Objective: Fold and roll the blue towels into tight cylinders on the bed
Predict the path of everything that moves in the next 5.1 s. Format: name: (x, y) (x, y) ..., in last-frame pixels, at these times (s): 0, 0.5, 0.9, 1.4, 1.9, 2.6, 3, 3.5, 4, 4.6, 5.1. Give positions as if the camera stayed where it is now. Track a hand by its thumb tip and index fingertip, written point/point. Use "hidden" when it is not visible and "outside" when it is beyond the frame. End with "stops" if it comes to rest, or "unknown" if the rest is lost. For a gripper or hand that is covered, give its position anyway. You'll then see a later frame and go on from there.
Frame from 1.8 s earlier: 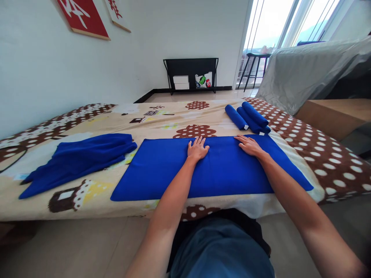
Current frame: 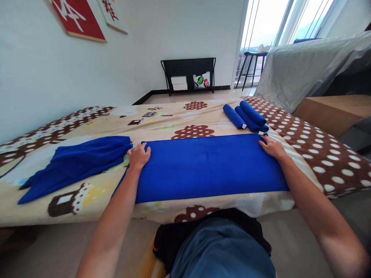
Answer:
left hand: (149, 147)/(147, 144) (127, 191)/(130, 177) (140, 187)/(145, 172) (210, 184)/(213, 170) (169, 189)/(174, 175) (118, 203)/(119, 186) (110, 205)/(113, 189) (197, 174)/(200, 159) (165, 176)/(169, 164) (164, 163)/(169, 148) (181, 161)/(184, 150)
right hand: (259, 141)/(261, 136) (287, 175)/(282, 164) (282, 174)/(281, 163) (216, 182)/(209, 171) (250, 181)/(246, 169) (298, 185)/(293, 171) (305, 188)/(299, 173) (220, 171)/(214, 160) (253, 167)/(248, 157) (247, 155)/(243, 144) (234, 154)/(230, 146)

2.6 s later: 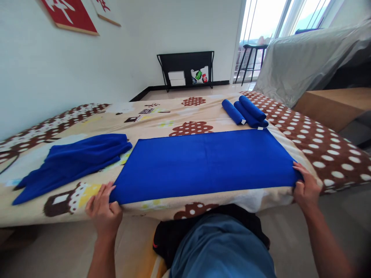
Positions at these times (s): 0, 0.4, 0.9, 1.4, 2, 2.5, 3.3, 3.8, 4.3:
left hand: (115, 202)/(115, 184) (107, 204)/(109, 188) (195, 171)/(198, 155) (163, 173)/(167, 161) (161, 161)/(166, 145) (179, 159)/(182, 147) (205, 147)/(206, 138) (160, 144)/(158, 139) (158, 144)/(156, 139)
right hand: (298, 180)/(292, 167) (305, 183)/(299, 168) (219, 167)/(212, 157) (252, 163)/(247, 153) (246, 151)/(242, 140) (233, 151)/(228, 142) (206, 149)/(204, 140) (257, 137)/(254, 131) (252, 136)/(252, 129)

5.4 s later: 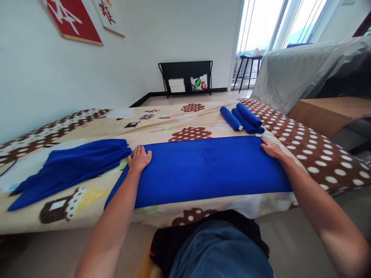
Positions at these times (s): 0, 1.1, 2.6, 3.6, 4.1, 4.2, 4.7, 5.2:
left hand: (149, 150)/(143, 146) (115, 209)/(109, 193) (204, 173)/(206, 160) (184, 157)/(186, 147) (183, 152)/(182, 142) (197, 151)/(197, 142) (156, 149)/(150, 144) (154, 148)/(143, 146)
right hand: (261, 144)/(260, 138) (296, 192)/(299, 176) (209, 173)/(202, 163) (222, 154)/(217, 146) (230, 150)/(227, 141) (213, 151)/(208, 144) (251, 143)/(249, 137) (254, 141)/(256, 136)

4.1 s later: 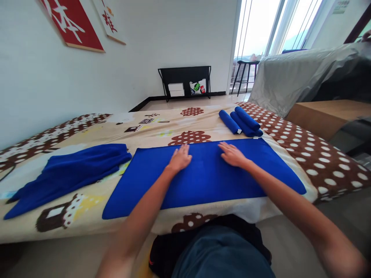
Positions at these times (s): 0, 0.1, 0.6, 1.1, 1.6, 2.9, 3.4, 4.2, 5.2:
blue towel: (203, 172) (203, 172) (203, 172) (203, 172) (203, 172) (200, 173) (200, 173) (202, 167) (187, 104)
left hand: (182, 156)/(182, 147) (197, 155)/(196, 146) (155, 153)/(149, 149) (153, 153)/(142, 151) (147, 164)/(143, 159) (201, 143)/(203, 144) (202, 143)/(202, 143) (189, 120)/(188, 121) unknown
right hand: (230, 154)/(226, 145) (212, 155)/(207, 148) (250, 146)/(248, 140) (252, 144)/(255, 139) (277, 175)/(278, 164) (215, 210)/(209, 198) (214, 207)/(208, 198) (239, 193)/(235, 186) (251, 46)/(255, 44)

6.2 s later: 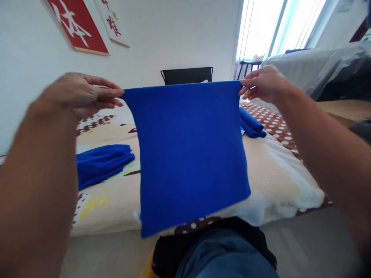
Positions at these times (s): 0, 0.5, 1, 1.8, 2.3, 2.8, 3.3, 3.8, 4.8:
blue towel: (191, 151) (190, 129) (195, 165) (196, 168) stops
right hand: (245, 78)/(245, 81) (238, 120)/(240, 121) (248, 184)/(244, 183) (242, 193)/(234, 186) (228, 185)/(225, 183) (216, 188)/(218, 171) (202, 167)/(197, 156) (211, 152)/(213, 144) (197, 143)/(196, 138)

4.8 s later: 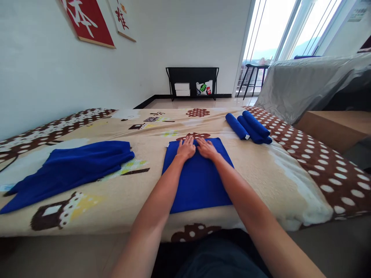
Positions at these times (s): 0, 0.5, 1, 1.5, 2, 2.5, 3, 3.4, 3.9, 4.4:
left hand: (192, 145)/(191, 139) (182, 146)/(178, 140) (185, 146)/(180, 141) (196, 153)/(196, 147) (200, 183)/(200, 170) (179, 204)/(186, 188) (200, 198)/(200, 182) (181, 216)/(172, 197) (153, 219)/(163, 202) (190, 185)/(187, 171)
right hand: (200, 146)/(199, 140) (211, 144)/(215, 138) (211, 144)/(215, 139) (199, 153)/(197, 146) (211, 182)/(208, 170) (234, 192)/(224, 181) (206, 199)/(202, 184) (229, 204)/(229, 186) (243, 202)/(238, 187) (212, 181)/(213, 169)

